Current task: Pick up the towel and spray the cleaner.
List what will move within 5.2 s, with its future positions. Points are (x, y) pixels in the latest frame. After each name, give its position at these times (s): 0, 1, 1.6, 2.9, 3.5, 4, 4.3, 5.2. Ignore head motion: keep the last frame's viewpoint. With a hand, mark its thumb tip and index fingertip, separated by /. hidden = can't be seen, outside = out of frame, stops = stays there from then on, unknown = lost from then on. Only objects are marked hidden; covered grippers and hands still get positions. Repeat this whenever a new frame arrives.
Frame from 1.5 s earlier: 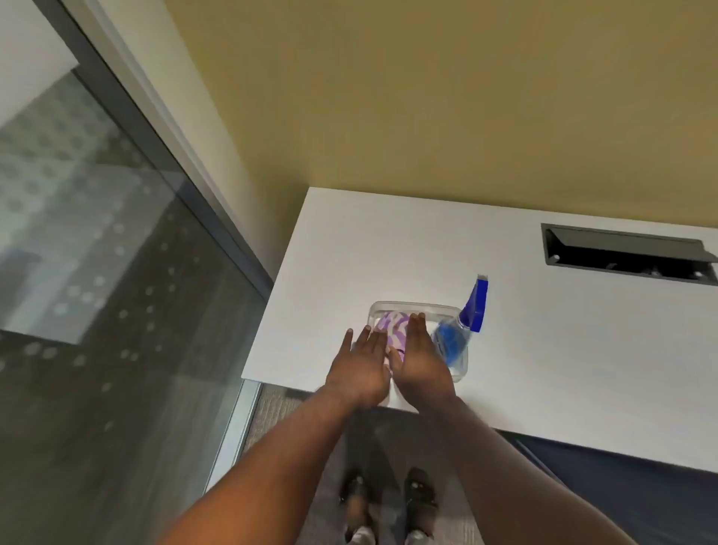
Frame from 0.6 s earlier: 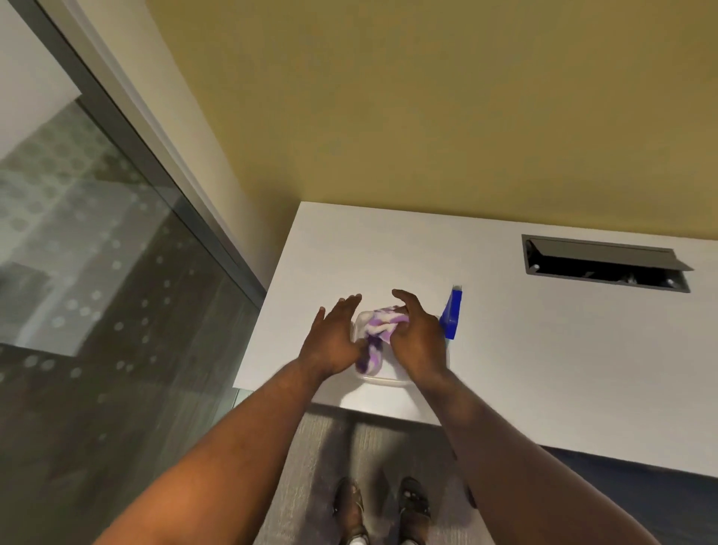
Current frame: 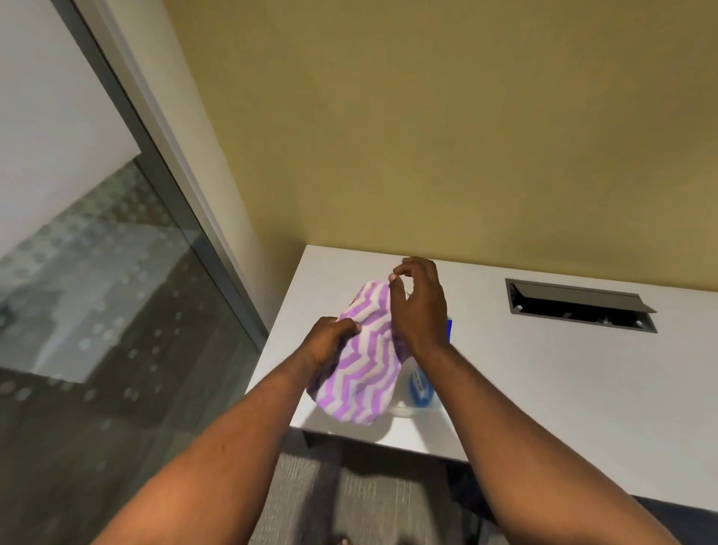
purple and white zigzag towel: (363, 357) (356, 353) (370, 347) (365, 246) (380, 90) (378, 76) (389, 72) (403, 34)
spray bottle of blue cleaner: (423, 380) (423, 380) (423, 380) (425, 316) (485, 272) (483, 273) (540, 265) (546, 315)
left hand: (361, 326)/(362, 338) (365, 332)/(377, 295) (364, 332)/(364, 318) (344, 235)/(351, 225) (357, 75)/(375, 55) (349, 60)/(372, 34) (344, 53)/(365, 26) (350, 17)/outside
right hand: (396, 279)/(396, 275) (357, 359)/(371, 319) (401, 325)/(433, 295) (421, 254)/(428, 263) (442, 53)/(472, 110) (434, 29)/(458, 96) (527, 36)/(547, 109) (488, 116)/(528, 163)

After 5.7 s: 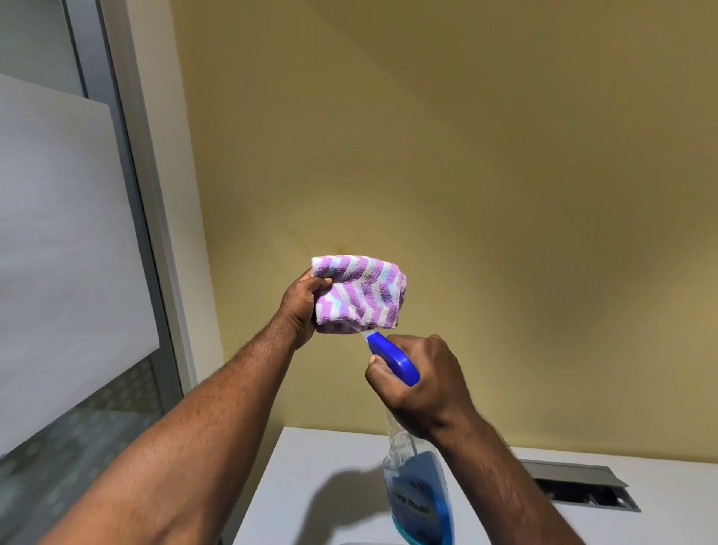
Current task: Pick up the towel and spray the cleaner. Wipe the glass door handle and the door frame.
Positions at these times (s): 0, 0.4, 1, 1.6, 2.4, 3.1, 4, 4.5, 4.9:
purple and white zigzag towel: (359, 294) (366, 298) (368, 297) (366, 370) (350, 472) (360, 462) (282, 534) hidden hidden
spray bottle of blue cleaner: (413, 463) (425, 447) (442, 454) (411, 485) outside outside outside outside hidden
left hand: (329, 288)/(340, 270) (337, 291)/(348, 274) (338, 293)/(347, 275) (339, 366)/(347, 351) (325, 470)/(330, 457) (332, 462)/(338, 447) (238, 540)/(251, 526) unknown
right hand: (376, 361)/(403, 382) (395, 352)/(419, 374) (426, 363)/(444, 388) (402, 412)/(419, 435) (402, 520)/(413, 516) (404, 507)/(426, 484) (300, 520)/(300, 488) unknown

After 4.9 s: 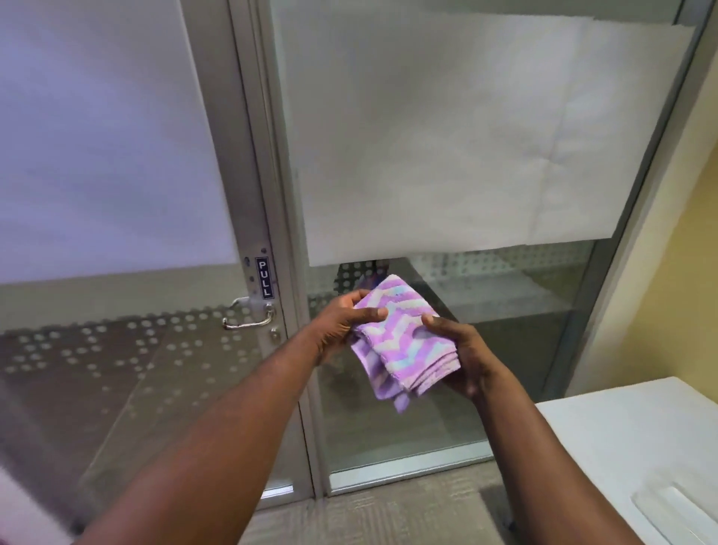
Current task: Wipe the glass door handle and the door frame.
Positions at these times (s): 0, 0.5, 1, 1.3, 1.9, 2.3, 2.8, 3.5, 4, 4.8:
purple and white zigzag towel: (404, 339) (305, 312) (296, 282) (280, 223) (271, 254) (268, 286) (266, 263) (267, 285) (252, 291) (259, 274)
left hand: (387, 320)/(384, 307) (296, 284)/(296, 288) (240, 216)/(238, 200) (229, 196)/(231, 173) (226, 202)/(233, 181) (225, 201)/(231, 180) (225, 201)/(231, 180) (227, 201)/(233, 181) (229, 207)/(235, 185) (247, 261)/(250, 252)
right hand: (420, 321)/(398, 328) (306, 298)/(302, 306) (300, 279)/(300, 274) (284, 240)/(285, 219) (255, 270)/(256, 250) (259, 300)/(251, 287) (259, 276)/(255, 260) (258, 299)/(247, 287) (253, 291)/(249, 294) (265, 278)/(276, 271)

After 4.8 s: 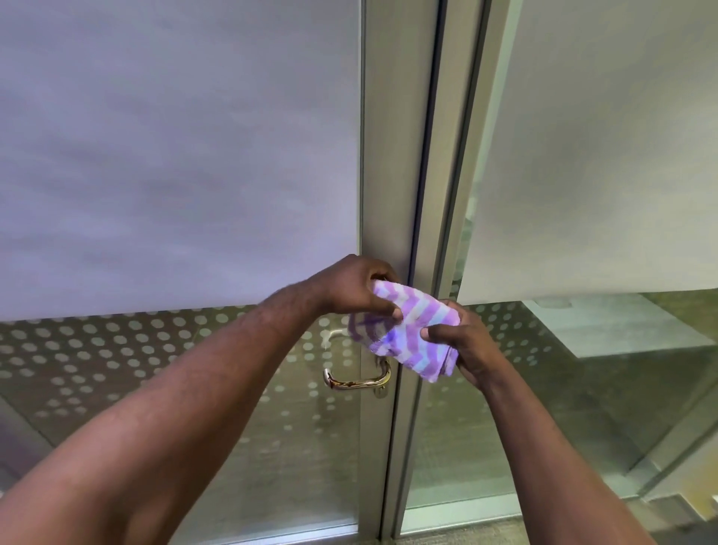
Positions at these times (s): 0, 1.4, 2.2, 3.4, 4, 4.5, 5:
purple and white zigzag towel: (411, 330) (380, 339) (388, 312) (359, 376) (357, 379) (342, 378) (352, 387)
left hand: (400, 313)/(395, 293) (358, 230)/(368, 204) (355, 230)/(365, 201) (356, 232)/(366, 204) (358, 232)/(367, 205) (358, 233)/(367, 204) (364, 234)/(367, 202)
right hand: (423, 339)/(423, 319) (375, 351)/(387, 321) (396, 330)/(392, 303) (346, 398)/(354, 369) (343, 398)/(356, 371) (331, 396)/(335, 372) (327, 436)/(314, 398)

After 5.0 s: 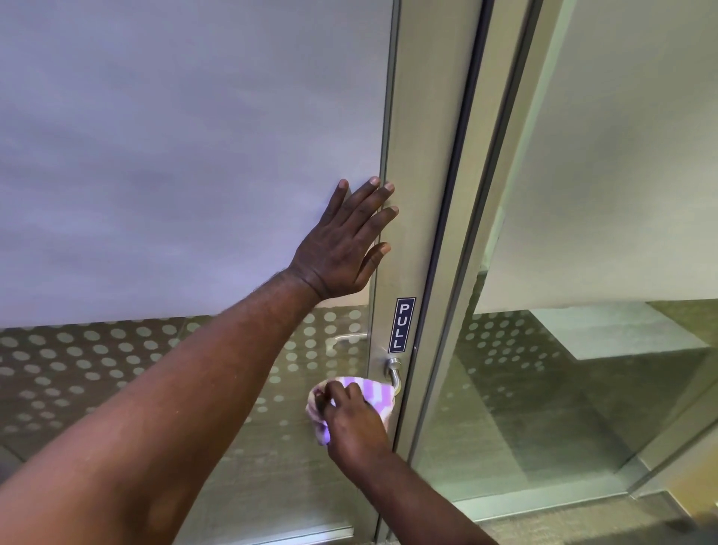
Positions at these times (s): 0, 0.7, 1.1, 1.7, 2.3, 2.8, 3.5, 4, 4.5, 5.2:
purple and white zigzag towel: (361, 400) (399, 406) (414, 415) (409, 367) (412, 370) (416, 373) (441, 349) (380, 377) (380, 367) (387, 360)
left hand: (383, 237)/(388, 200) (383, 240)/(390, 201) (401, 286)/(401, 256) (412, 340)/(398, 347) (394, 385)/(420, 341) (392, 382)/(397, 349) (411, 320)/(401, 297) (395, 261)/(399, 234) (396, 264)/(394, 232) (395, 266)/(394, 232)
right hand: (334, 455)/(320, 412) (375, 454)/(366, 433) (419, 403)/(415, 386) (452, 344)/(427, 329) (435, 365)/(435, 344) (431, 394)/(426, 365) (437, 357)/(443, 341) (382, 394)/(377, 369) (387, 388)/(381, 355) (395, 377)/(396, 348)

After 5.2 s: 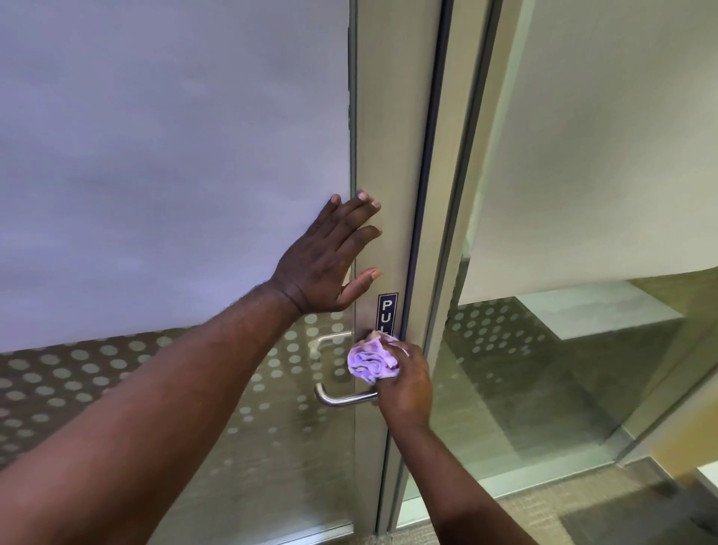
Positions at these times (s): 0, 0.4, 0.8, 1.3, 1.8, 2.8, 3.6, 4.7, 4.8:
purple and white zigzag towel: (374, 358) (389, 362) (403, 383) (381, 363) (371, 370) (328, 413) (397, 367) (386, 244) (387, 241)
left hand: (373, 262)/(370, 226) (377, 264)/(371, 226) (377, 265)/(370, 225) (378, 266)/(371, 225) (377, 266)/(371, 225) (375, 265)/(369, 225) (377, 265)/(370, 225) (347, 262)/(372, 219) (343, 264)/(371, 215)
right hand: (382, 376)/(381, 345) (389, 376)/(390, 358) (387, 393)/(389, 384) (382, 377)/(389, 363) (377, 388)/(378, 363) (319, 430)/(317, 397) (383, 383)/(400, 377) (394, 254)/(390, 229) (393, 248)/(389, 224)

